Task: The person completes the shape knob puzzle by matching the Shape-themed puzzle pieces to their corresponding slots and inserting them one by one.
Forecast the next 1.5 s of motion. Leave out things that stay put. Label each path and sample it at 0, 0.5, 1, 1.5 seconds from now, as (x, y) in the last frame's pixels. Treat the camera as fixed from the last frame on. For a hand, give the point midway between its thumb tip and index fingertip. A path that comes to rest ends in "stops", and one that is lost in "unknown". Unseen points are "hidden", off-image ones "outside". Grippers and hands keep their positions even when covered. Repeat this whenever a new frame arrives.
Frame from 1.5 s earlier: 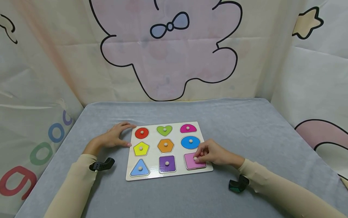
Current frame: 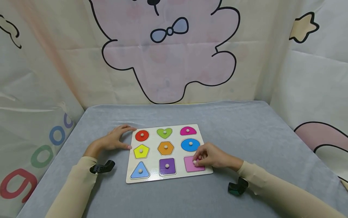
right hand: (196, 165) (196, 164) (196, 157) (192, 145)

